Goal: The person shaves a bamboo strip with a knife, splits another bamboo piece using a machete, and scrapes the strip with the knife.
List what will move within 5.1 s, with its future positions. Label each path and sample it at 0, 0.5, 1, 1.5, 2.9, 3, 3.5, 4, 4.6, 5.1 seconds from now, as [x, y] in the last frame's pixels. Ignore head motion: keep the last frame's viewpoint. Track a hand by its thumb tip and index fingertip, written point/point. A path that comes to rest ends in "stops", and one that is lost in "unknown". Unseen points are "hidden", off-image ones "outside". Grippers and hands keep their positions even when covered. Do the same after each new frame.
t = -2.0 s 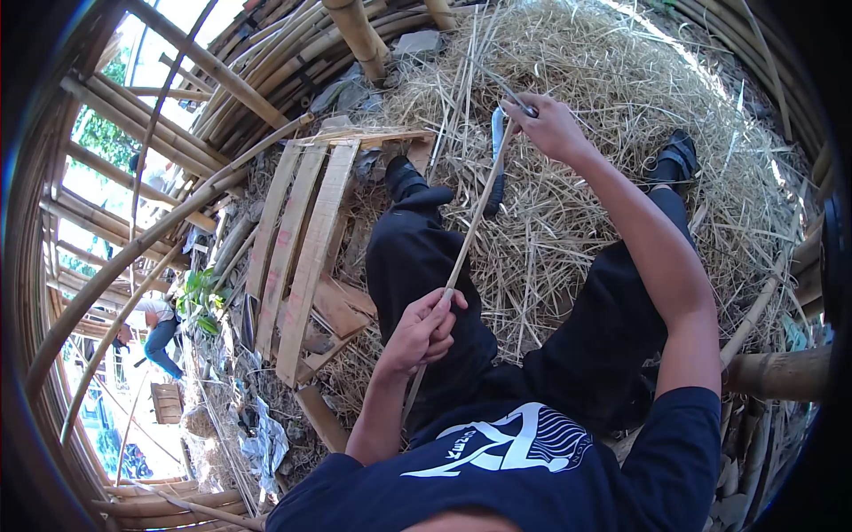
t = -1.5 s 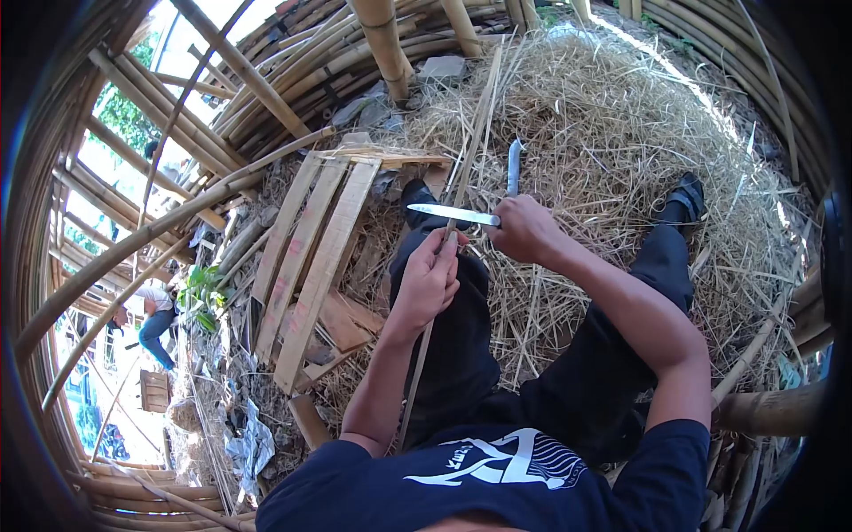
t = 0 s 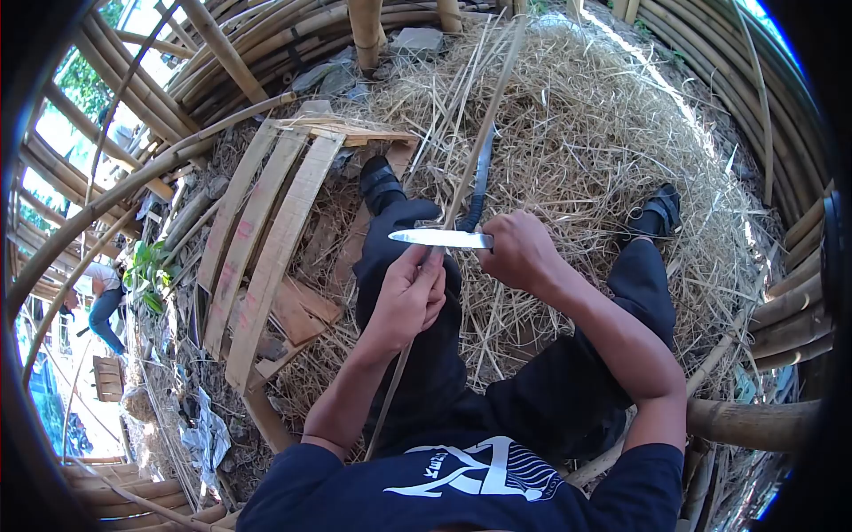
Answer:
thin bamboo strip: [446, 229] [447, 256] [440, 262] [446, 260] [435, 260] [431, 263] [403, 261] [437, 264] [423, 260] [481, 266]
knife with black handle: [466, 241] [509, 169] [549, 134] [478, 228] [475, 201] [477, 198] [551, 148] [527, 147] [546, 168] [605, 134]
left hand: [437, 253]/[452, 253] [437, 282]/[453, 281] [422, 311]/[431, 280] [441, 308]/[441, 271] [420, 319]/[421, 281] [418, 319]/[418, 281] [381, 344]/[380, 310] [407, 334]/[407, 303] [402, 317]/[405, 287] [433, 335]/[454, 325]
right hand: [488, 246]/[492, 250] [531, 175]/[535, 184] [554, 156]/[559, 170] [506, 228]/[513, 228] [504, 212]/[503, 216] [505, 208]/[511, 212] [528, 135]/[534, 170] [492, 164]/[493, 192] [502, 172]/[513, 178] [566, 122]/[558, 145]

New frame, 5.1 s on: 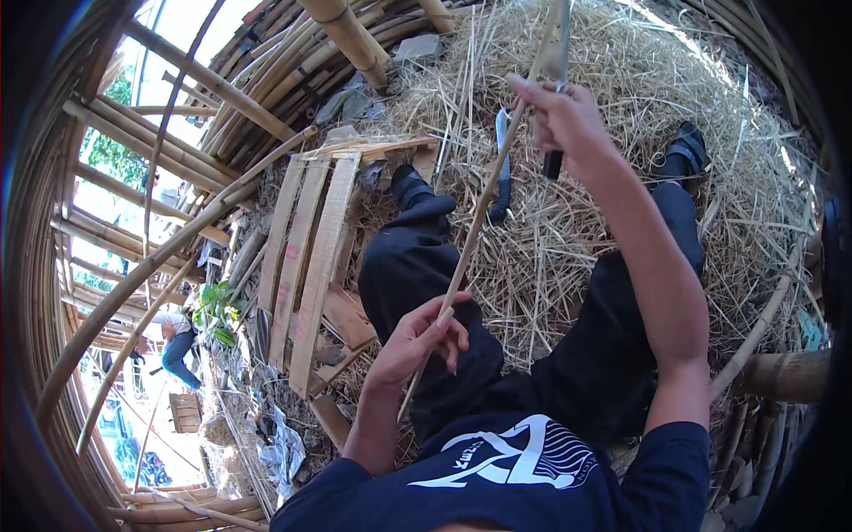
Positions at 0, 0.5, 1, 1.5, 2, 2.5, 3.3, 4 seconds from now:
thin bamboo strip: [473, 237] [449, 237] [465, 241] [450, 233] [474, 250] [465, 254] [411, 273] [366, 143]
knife with black handle: [560, 80] [528, 129] [533, 122] [465, 224] [527, 152] [521, 170] [490, 214] [534, 213]
left hand: [444, 310]/[469, 300] [434, 310]/[452, 309] [448, 291]/[466, 287] [443, 254]/[457, 263] [452, 319]/[462, 329] [438, 350]/[448, 359] [373, 322]/[370, 320] [320, 126]/[315, 126]
right hand: [517, 82]/[519, 106] [485, 136]/[496, 157] [503, 112]/[509, 150] [491, 225]/[500, 227] [546, 152]/[555, 155] [530, 195]/[542, 200] [492, 221]/[512, 219] [535, 227]/[542, 233]

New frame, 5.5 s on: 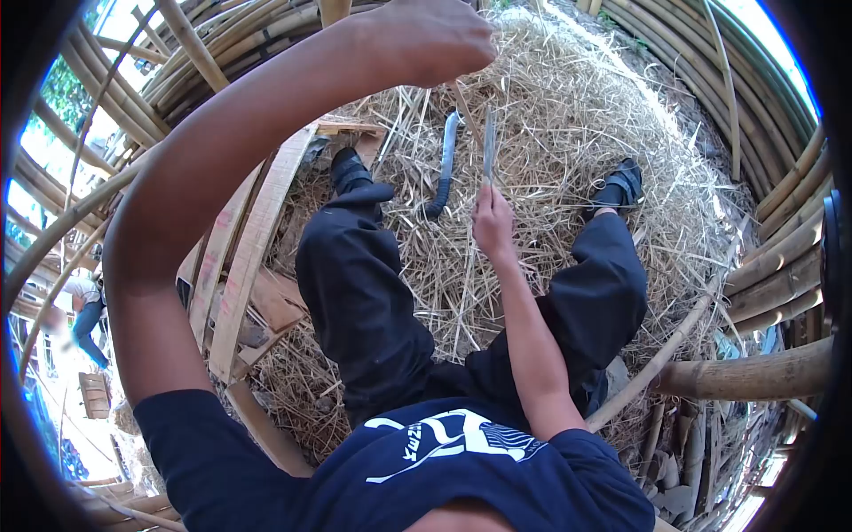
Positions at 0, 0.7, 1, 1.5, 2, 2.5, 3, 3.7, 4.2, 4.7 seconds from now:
thin bamboo strip: [457, 96] [466, 117] [408, 31] [381, 40] [363, 54] [359, 50] [323, 64] [331, 212] [324, 165] [407, 261]
knife with black handle: [489, 166] [495, 194] [495, 194] [487, 198] [487, 205] [495, 225] [483, 200] [486, 211] [473, 186] [542, 163]
left hand: [445, 56]/[441, 55] [453, 90]/[447, 92] [463, 105]/[457, 108] [444, 111]/[435, 116] [424, 111]/[417, 117] [422, 107]/[415, 113] [393, 111]/[394, 115] [235, 245]/[249, 218] [163, 329]/[163, 315] [306, 337]/[299, 320]
right hand: [483, 184]/[479, 198] [491, 200]/[488, 205] [493, 200]/[484, 217] [483, 201]/[473, 220] [479, 209]/[485, 219] [485, 232]/[490, 231] [479, 207]/[476, 220] [482, 210]/[491, 218] [464, 195]/[451, 211] [515, 163]/[503, 174]

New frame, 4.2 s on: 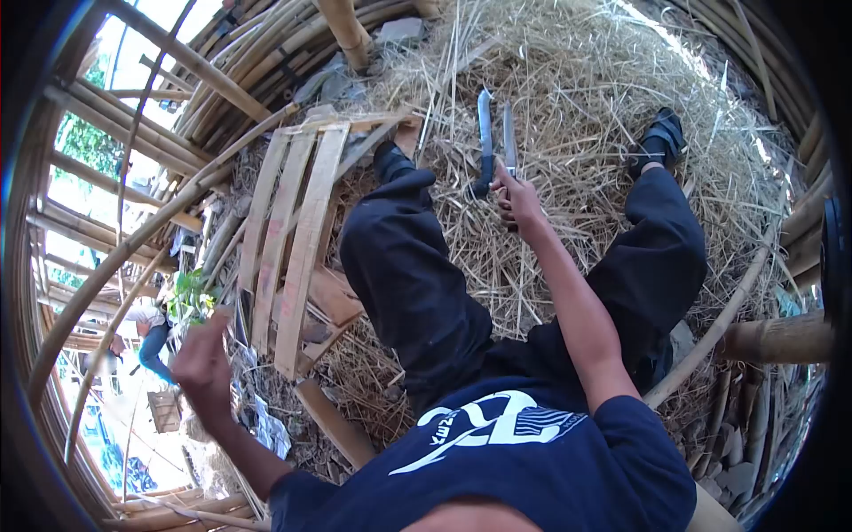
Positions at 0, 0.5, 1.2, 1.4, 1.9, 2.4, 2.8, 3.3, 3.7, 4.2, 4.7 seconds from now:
thin bamboo strip: [353, 157] [447, 237] [498, 200] [483, 187] [469, 183] [481, 188] [475, 218] [465, 234] [474, 199] [481, 226] [466, 246]
knife with black handle: [510, 157] [567, 120] [537, 97] [561, 154] [503, 158] [497, 181] [515, 162] [507, 168] [483, 207] [515, 182] [513, 182]
left hand: [218, 328]/[217, 315] [357, 322]/[350, 307] [488, 245]/[500, 237] [478, 221]/[481, 215] [473, 197]/[469, 205] [477, 204]/[475, 204] [463, 248]/[462, 252] [461, 255]/[465, 259] [469, 225]/[470, 222] [475, 254]/[476, 250] [460, 276]/[461, 264]
right hand: [501, 167]/[493, 185] [541, 124]/[531, 137] [533, 121]/[539, 138] [535, 144]/[556, 164] [514, 163]/[529, 166] [520, 178]/[526, 182] [534, 155]/[539, 157] [527, 179]/[532, 177] [506, 208]/[513, 211] [534, 171]/[536, 176] [533, 173]/[538, 176]

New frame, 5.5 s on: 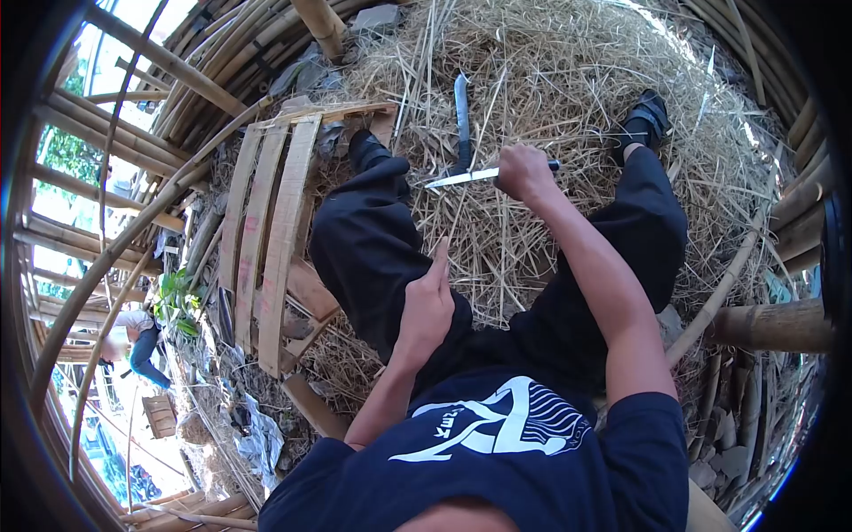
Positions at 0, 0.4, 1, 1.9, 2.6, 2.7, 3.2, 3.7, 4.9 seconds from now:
thin bamboo strip: [450, 235] [416, 250] [428, 199] [455, 233] [418, 201] [425, 199] [414, 177] [421, 183] [421, 190]
knife with black handle: [485, 174] [537, 105] [471, 125] [570, 73] [434, 175] [439, 174] [434, 190] [438, 197] [435, 208]
left hand: [446, 271]/[442, 239] [411, 305]/[406, 280] [418, 247]/[429, 220] [427, 308]/[435, 319] [410, 225]/[425, 221] [420, 226]/[433, 231] [416, 203]/[424, 207] [421, 216]/[428, 217] [416, 220]/[416, 220]
right hand: [506, 166]/[510, 171] [546, 123]/[555, 129] [441, 144]/[448, 166] [542, 70]/[545, 92] [448, 190]/[467, 189] [455, 182]/[473, 184] [454, 197]/[471, 200] [460, 187]/[469, 192] [453, 206]/[464, 208]

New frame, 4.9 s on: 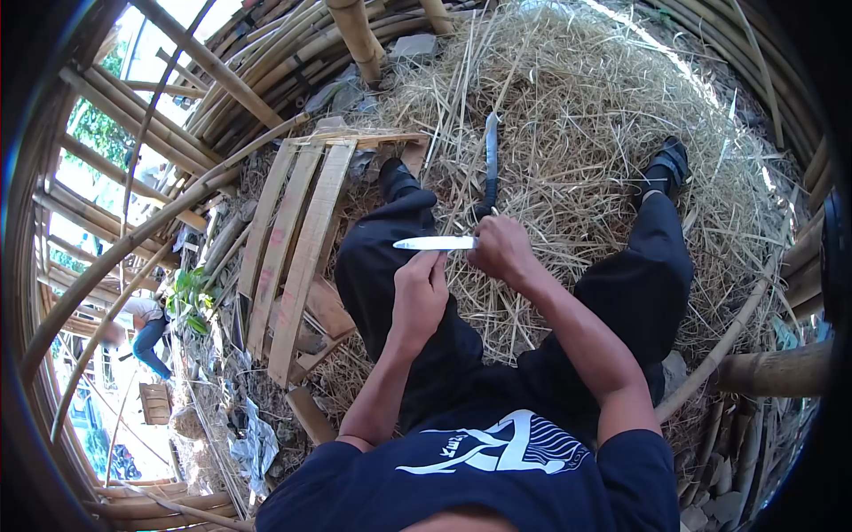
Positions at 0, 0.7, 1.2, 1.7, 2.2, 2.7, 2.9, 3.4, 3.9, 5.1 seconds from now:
thin bamboo strip: [449, 226] [460, 250] [475, 239] [448, 209] [454, 216] [476, 262] [454, 258] [457, 234] [460, 265] [447, 262]
knife with black handle: [459, 243] [554, 176] [509, 190] [460, 228] [459, 247] [521, 182] [481, 205] [467, 246] [501, 191] [479, 222]
left hand: [441, 255]/[441, 254] [425, 354]/[432, 342] [453, 299]/[468, 294] [441, 242]/[449, 233] [446, 259]/[456, 244] [444, 353]/[454, 337] [439, 318]/[447, 320] [444, 293]/[448, 271] [434, 358]/[441, 348] [438, 316]/[443, 321]
right hand: [477, 244]/[486, 246] [541, 158]/[539, 181] [483, 183]/[501, 215] [476, 233]/[481, 238] [476, 240]/[483, 243] [522, 199]/[532, 204] [493, 220]/[501, 222] [491, 245]/[495, 243] [512, 209]/[521, 211] [501, 234]/[507, 235]

